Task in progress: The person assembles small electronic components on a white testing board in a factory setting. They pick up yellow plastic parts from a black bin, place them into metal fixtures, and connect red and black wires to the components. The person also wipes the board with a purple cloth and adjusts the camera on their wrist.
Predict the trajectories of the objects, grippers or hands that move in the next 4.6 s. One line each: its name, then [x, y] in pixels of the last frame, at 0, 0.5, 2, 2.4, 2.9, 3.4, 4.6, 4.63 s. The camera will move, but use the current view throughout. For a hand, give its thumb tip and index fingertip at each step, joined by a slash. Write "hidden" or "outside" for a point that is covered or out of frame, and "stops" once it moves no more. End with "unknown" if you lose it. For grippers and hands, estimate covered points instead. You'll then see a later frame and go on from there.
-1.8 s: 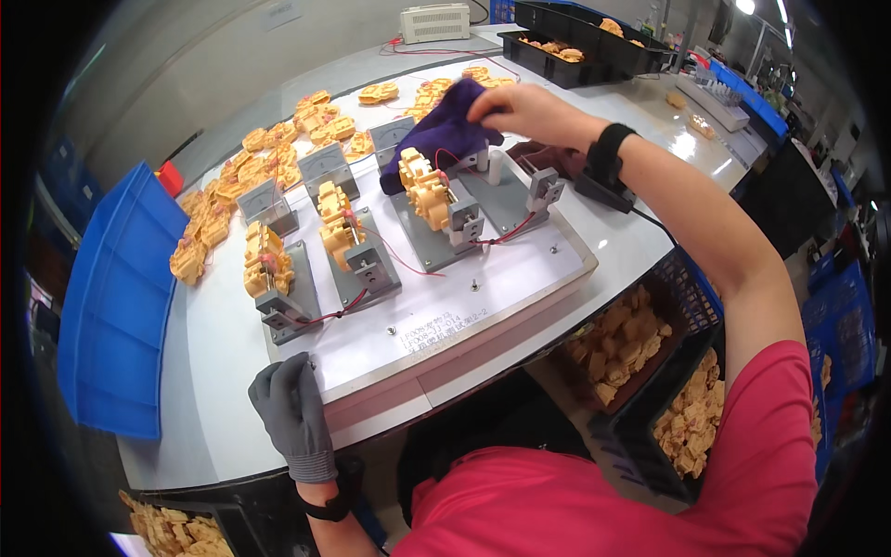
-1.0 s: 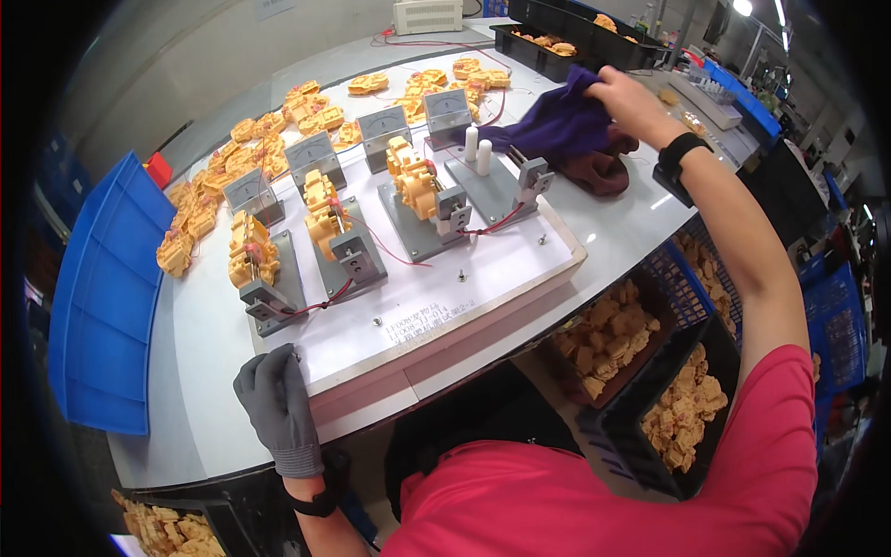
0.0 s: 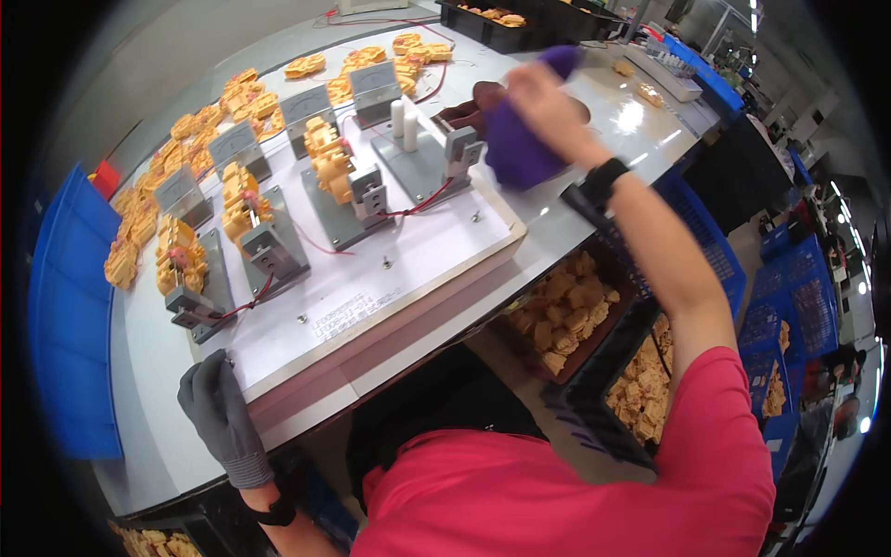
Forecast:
purple cloth: [523, 136] [519, 148] [509, 168] stops
left hand: [223, 376]/[218, 360] [224, 375]/[220, 359] [216, 368]/[211, 348] stops
right hand: [511, 97]/[508, 87] [540, 121]/[524, 113] [828, 372]/[797, 278] [813, 401]/[802, 292] [795, 254]/[792, 314] [764, 488]/[759, 451] [678, 208]/[563, 174] [662, 200]/[556, 171]

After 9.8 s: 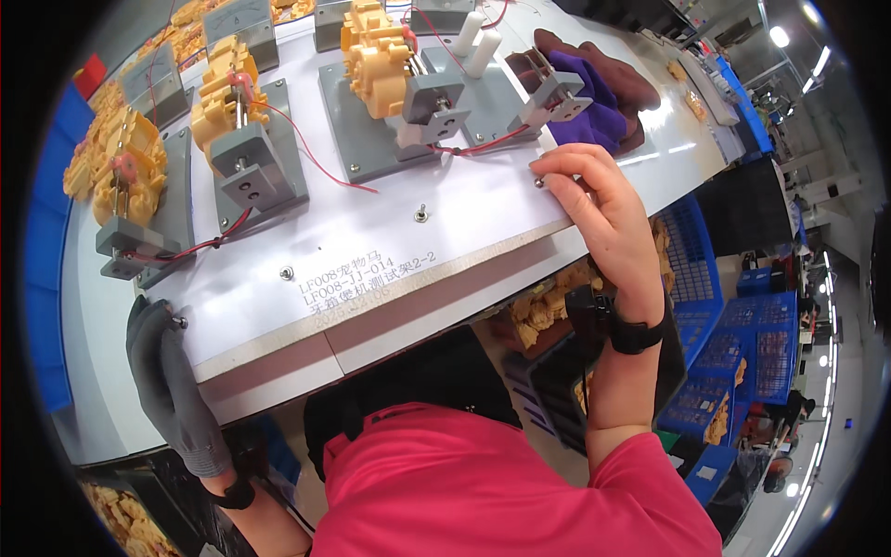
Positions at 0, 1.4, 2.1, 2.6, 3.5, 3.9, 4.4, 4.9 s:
left hand: [163, 342]/[162, 310] [172, 337]/[159, 292] [168, 338]/[164, 297] [175, 326]/[167, 289] [206, 325]/[186, 301] [204, 335]/[183, 312] [208, 350]/[193, 336] [201, 348]/[188, 334]
right hand: [559, 181]/[545, 172] [337, 254]/[341, 237] [283, 281]/[290, 276] [284, 256]/[297, 255] [449, 195]/[407, 252] [449, 209]/[400, 266] [439, 235]/[403, 288] [436, 257]/[401, 306]

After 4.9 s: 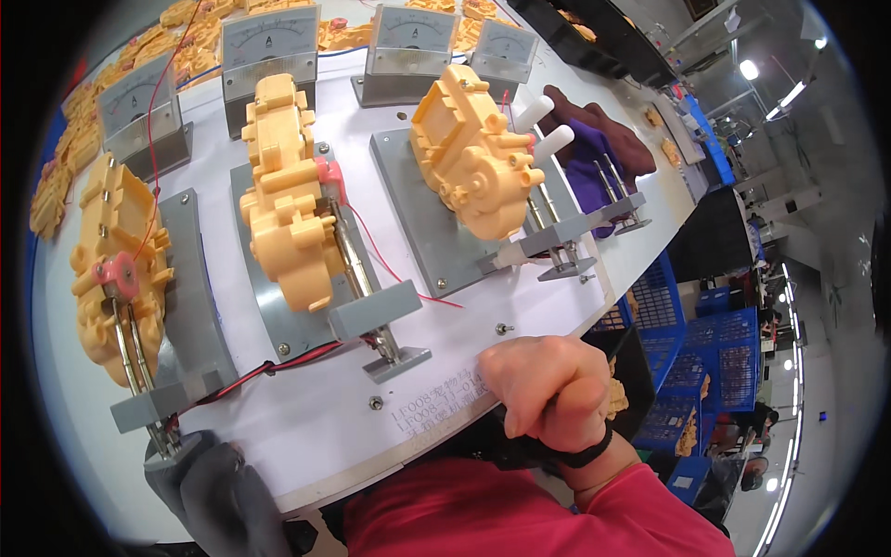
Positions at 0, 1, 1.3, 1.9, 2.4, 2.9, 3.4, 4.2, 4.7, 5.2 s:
left hand: [247, 467]/[225, 452] [265, 452]/[244, 442] [262, 450]/[244, 438] [268, 446]/[242, 436] [273, 422]/[252, 424] [272, 421]/[249, 421] [276, 429]/[255, 430] [250, 425]/[230, 412] [244, 424]/[225, 409] [231, 418]/[214, 393]
right hand: [567, 394]/[508, 422] [640, 368]/[546, 395] [626, 367]/[542, 388] [622, 363]/[547, 388] [555, 293]/[568, 305] [571, 272]/[557, 289] [607, 286]/[562, 329] [496, 377]/[455, 395] [246, 459]/[205, 363] [208, 451]/[152, 361]

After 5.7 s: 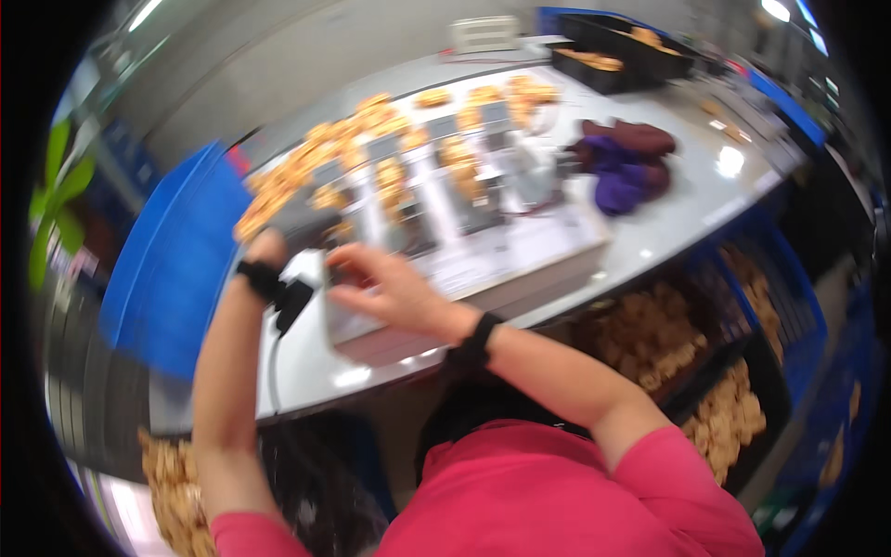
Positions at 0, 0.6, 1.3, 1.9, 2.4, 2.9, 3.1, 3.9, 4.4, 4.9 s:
yellow plastic gearbox: [331, 206] [528, 365] hidden hidden hidden hidden hidden hidden hidden hidden
left hand: [333, 213]/[325, 194] [476, 387]/[474, 310] [337, 339]/[329, 316] [370, 359]/[355, 336] [371, 362]/[356, 341] [341, 357]/[333, 333] stops
right hand: [333, 299]/[329, 268] [526, 390]/[521, 324] [704, 308]/[700, 302] [445, 282]/[443, 277] [451, 289]/[442, 278] [428, 291]/[431, 280] stops

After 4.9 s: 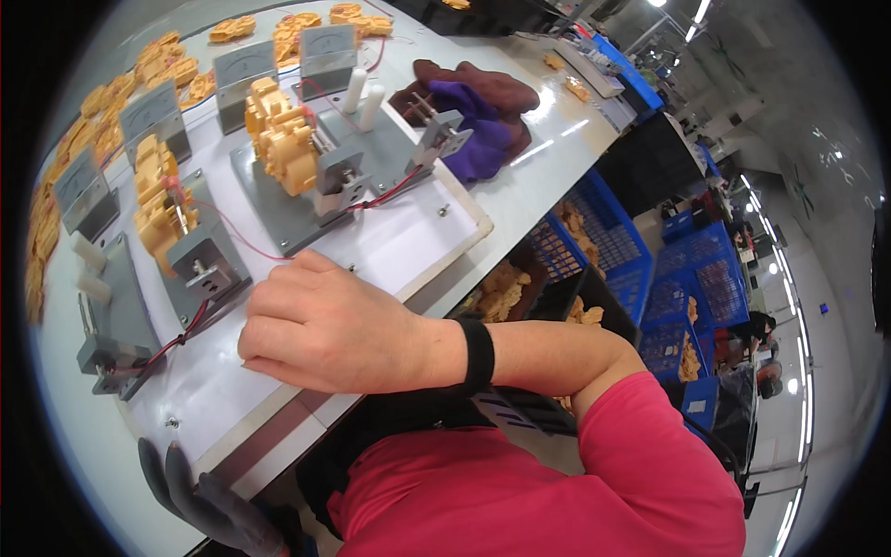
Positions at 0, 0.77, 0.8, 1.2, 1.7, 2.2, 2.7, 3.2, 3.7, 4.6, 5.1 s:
left hand: [196, 479]/[164, 443] [213, 468]/[181, 439] [211, 469]/[180, 438] [214, 466]/[180, 439] [209, 456]/[180, 433] [94, 341]/[55, 243] [146, 265]/[189, 124] [130, 259]/[148, 127] [123, 276]/[129, 154] [128, 276]/[127, 166] [126, 278]/[128, 163]
right hand: [257, 361]/[266, 351] [276, 350]/[278, 338] [276, 350]/[278, 338] [271, 344]/[278, 334] [266, 343]/[266, 314] [224, 340]/[203, 237] [224, 340]/[200, 235] [228, 313]/[254, 253] [236, 345]/[241, 324] [255, 342]/[264, 333] [255, 340]/[267, 330]

